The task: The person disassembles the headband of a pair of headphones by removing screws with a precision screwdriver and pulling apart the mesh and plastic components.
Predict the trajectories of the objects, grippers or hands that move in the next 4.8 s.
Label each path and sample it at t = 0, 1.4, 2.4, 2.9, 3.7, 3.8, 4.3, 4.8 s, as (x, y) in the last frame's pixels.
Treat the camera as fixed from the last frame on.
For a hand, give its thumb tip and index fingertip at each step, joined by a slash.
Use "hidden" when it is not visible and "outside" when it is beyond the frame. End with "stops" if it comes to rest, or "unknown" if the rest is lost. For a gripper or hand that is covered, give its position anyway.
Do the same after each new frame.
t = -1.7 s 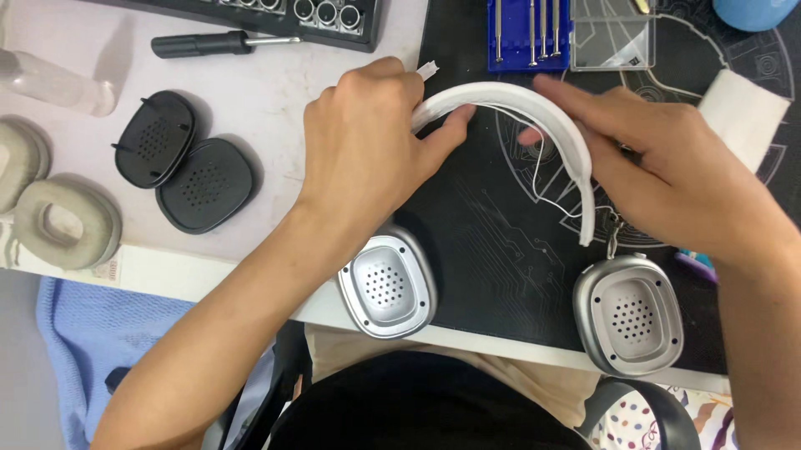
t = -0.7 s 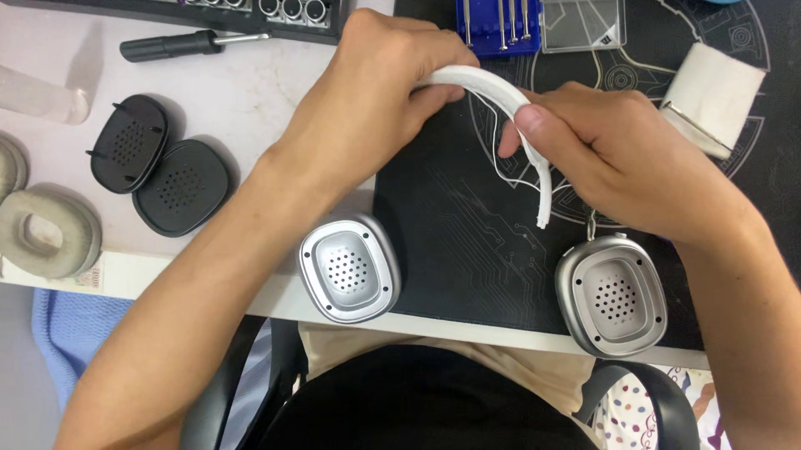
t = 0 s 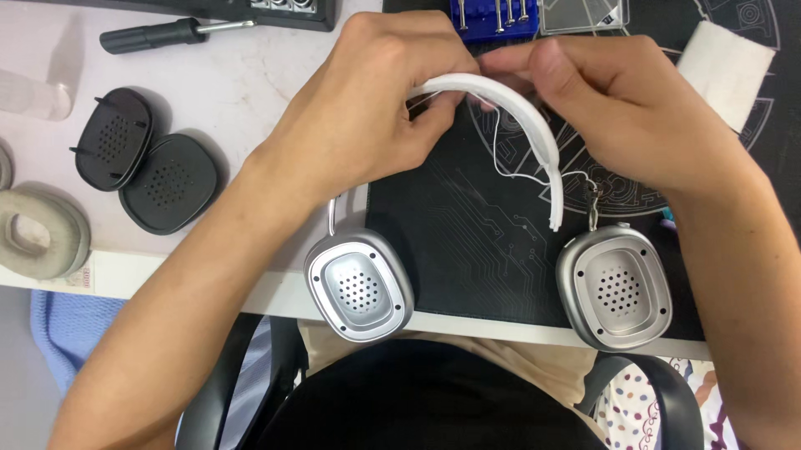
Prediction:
white and silver headphones: (494, 93) (476, 101) (465, 18) (519, 66) (563, 54) (560, 49) (512, 54) (548, 34)
left hand: (443, 91)/(472, 97) (394, 123)/(415, 56) (496, 80)/(518, 75) (504, 103)/(505, 102) (507, 106)/(518, 93) (508, 101)/(523, 92) (491, 105)/(503, 104) (497, 103)/(507, 104)
right hand: (533, 53)/(481, 61) (505, 94)/(451, 86) (633, 18)/outside (550, 66)/(573, 91) (512, 77)/(563, 80) (510, 78)/(562, 78) (570, 52)/(612, 120) (516, 94)/(548, 74)

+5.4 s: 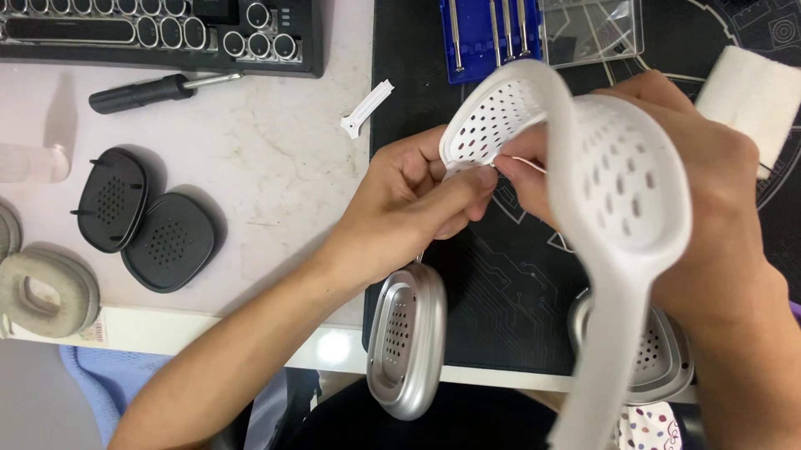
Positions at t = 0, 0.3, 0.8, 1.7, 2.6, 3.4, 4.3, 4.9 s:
white and silver headphones: (532, 100) (541, 92) (531, 91) (494, 128) (533, 100) (529, 94) (532, 94) (535, 99)
silver precision screwdriver: (762, 167) (762, 167) (762, 167) hidden (542, 159) (550, 162) (544, 176) (673, 120)
left hand: (494, 177)/(496, 184) (495, 170)/(502, 179) (494, 170)/(497, 181) (490, 161)/(485, 189) (478, 161)/(492, 179) (481, 162)/(483, 178) (479, 162)/(481, 175) (473, 159)/(466, 186)
right hand: (505, 161)/(518, 144) (511, 162)/(517, 146) (497, 173)/(498, 146) (627, 207)/(628, 121) (532, 166)/(518, 153) (528, 161)/(518, 167) (516, 174)/(503, 165) (619, 121)/(600, 95)

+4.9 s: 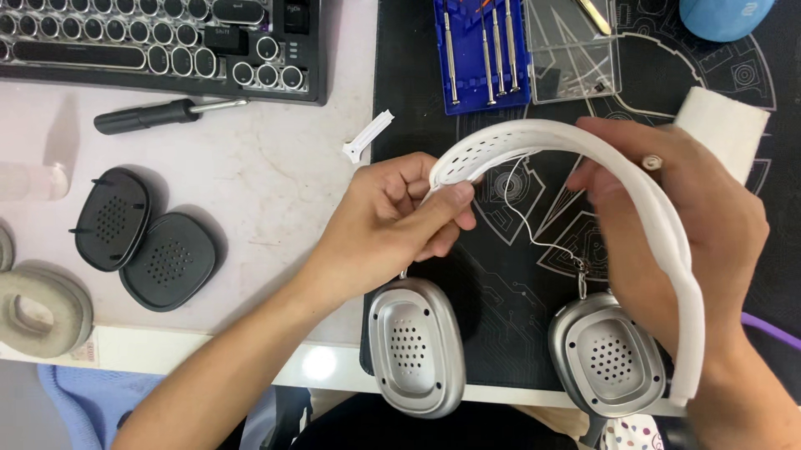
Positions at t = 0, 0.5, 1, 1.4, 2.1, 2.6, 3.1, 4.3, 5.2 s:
white and silver headphones: (526, 135) (513, 155) (483, 170) (478, 158) (485, 149) (471, 123) (442, 137) (450, 129) (450, 125)
silver precision screwdriver: (648, 162) (619, 177) (592, 191) (572, 201) (564, 193) (707, 182) (536, 216) (515, 223) (517, 220)
left hand: (469, 188)/(463, 212) (487, 221)/(508, 220) (498, 212)/(527, 153) (486, 200)/(492, 176) (492, 191)/(496, 178) (480, 174)/(478, 182) (470, 170)/(488, 167) (469, 169)/(486, 176) (466, 167)/(480, 180)
right hand: (601, 158)/(584, 134) (575, 168)/(555, 160) (526, 175)/(527, 191) (516, 177)/(531, 181) (528, 155)/(544, 167) (685, 157)/(632, 126) (509, 214)/(499, 202) (508, 205)/(480, 208) (492, 211)/(483, 209)

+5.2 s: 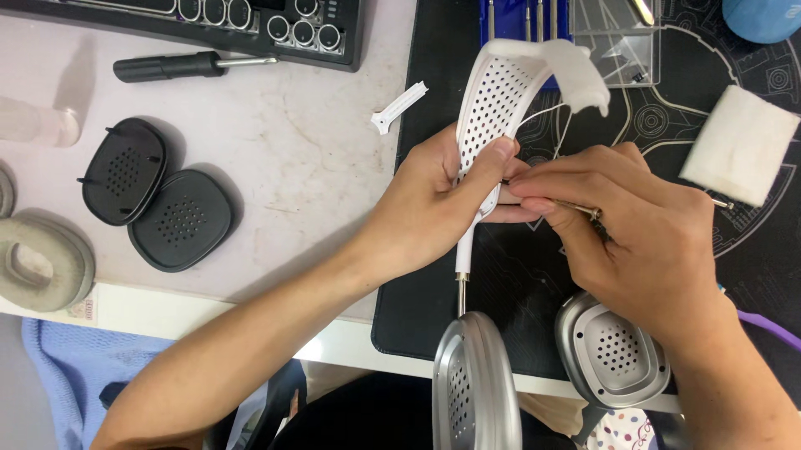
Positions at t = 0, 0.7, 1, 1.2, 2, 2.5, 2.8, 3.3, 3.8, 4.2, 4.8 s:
white and silver headphones: (494, 100) (493, 99) (493, 96) (493, 96) (493, 95) (500, 105) (503, 116) (514, 114) (517, 115) (504, 111) (508, 128)
silver precision screwdriver: (557, 201) (555, 202) (555, 200) (552, 201) (557, 204) (545, 212) (541, 218) (545, 213) (539, 216) (644, 166) (625, 166)
left hand: (508, 144)/(517, 160) (506, 142)/(521, 163) (506, 145)/(520, 159) (507, 143)/(522, 166) (508, 143)/(519, 162) (507, 148)/(518, 162) (510, 154)/(519, 158) (512, 158)/(526, 160) (514, 158)/(524, 163) (512, 153)/(515, 149) (527, 167)/(529, 141)
right hand: (531, 191)/(521, 188) (532, 186)/(522, 186) (533, 187)/(521, 189) (543, 185)/(525, 189) (535, 195)/(525, 194) (519, 203)/(508, 207) (523, 203)/(506, 211) (533, 203)/(511, 206) (525, 209)/(509, 208) (592, 159)/(579, 163) (590, 159)/(568, 150)

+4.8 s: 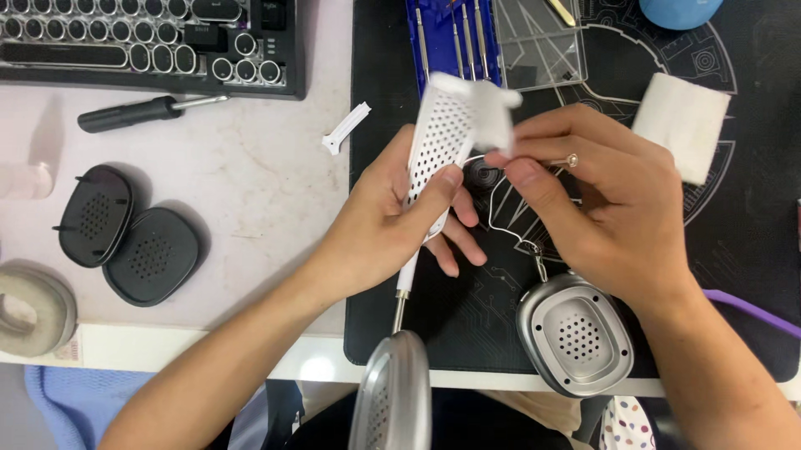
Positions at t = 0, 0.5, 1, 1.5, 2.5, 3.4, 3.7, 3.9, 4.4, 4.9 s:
white and silver headphones: (441, 138) (433, 129) (429, 131) (430, 124) (428, 130) (416, 120) (417, 116) (417, 115) (423, 122) (422, 120)
silver precision screwdriver: (544, 162) (559, 203) (511, 194) (509, 192) (485, 198) stops
left hand: (459, 173)/(465, 147) (447, 166)/(443, 167) (442, 168)/(448, 165) (443, 168)/(445, 170) (443, 170)/(433, 179) (437, 160)/(435, 167) (435, 161)/(438, 163) (436, 159)/(438, 161) (438, 163)/(433, 170) (439, 165)/(434, 171)
right hand: (512, 160)/(494, 153) (511, 186)/(512, 173) (489, 184)/(473, 172) (492, 181)/(476, 169) (474, 180)/(460, 175) (473, 187)/(459, 175) (472, 188)/(458, 176) (472, 186)/(458, 174) (472, 178)/(464, 171) (477, 179)/(465, 171)

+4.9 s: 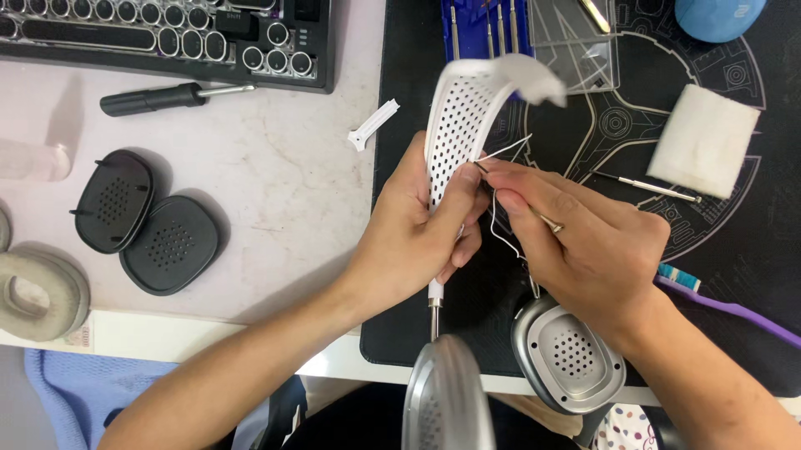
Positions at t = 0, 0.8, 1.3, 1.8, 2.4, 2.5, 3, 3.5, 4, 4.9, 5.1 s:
white and silver headphones: (459, 122) (460, 110) (463, 114) (466, 125) (470, 146) (475, 146) (474, 146) (489, 151) (471, 137) (471, 130) (471, 126)
silver precision screwdriver: (519, 198) (525, 195) (521, 198) (517, 202) (690, 165) (656, 153) (549, 218) (614, 218) (709, 218) (549, 192) (547, 193)
left hand: (474, 168)/(467, 175) (471, 165)/(479, 165) (470, 170)/(473, 172) (473, 172)/(470, 179) (468, 172)/(488, 174) (471, 170)/(490, 170) (473, 174)/(487, 174) (484, 177)/(501, 180) (486, 173)/(489, 177) stops
right hand: (513, 184)/(500, 177) (510, 182)/(500, 171) (512, 180)/(499, 175) (511, 186)/(499, 177) (655, 147)/(588, 156) (624, 143)/(597, 102) (507, 179)/(526, 190) (516, 151)/(531, 156) (661, 203)/(596, 174) (512, 176)/(509, 168) (512, 177)/(509, 167)

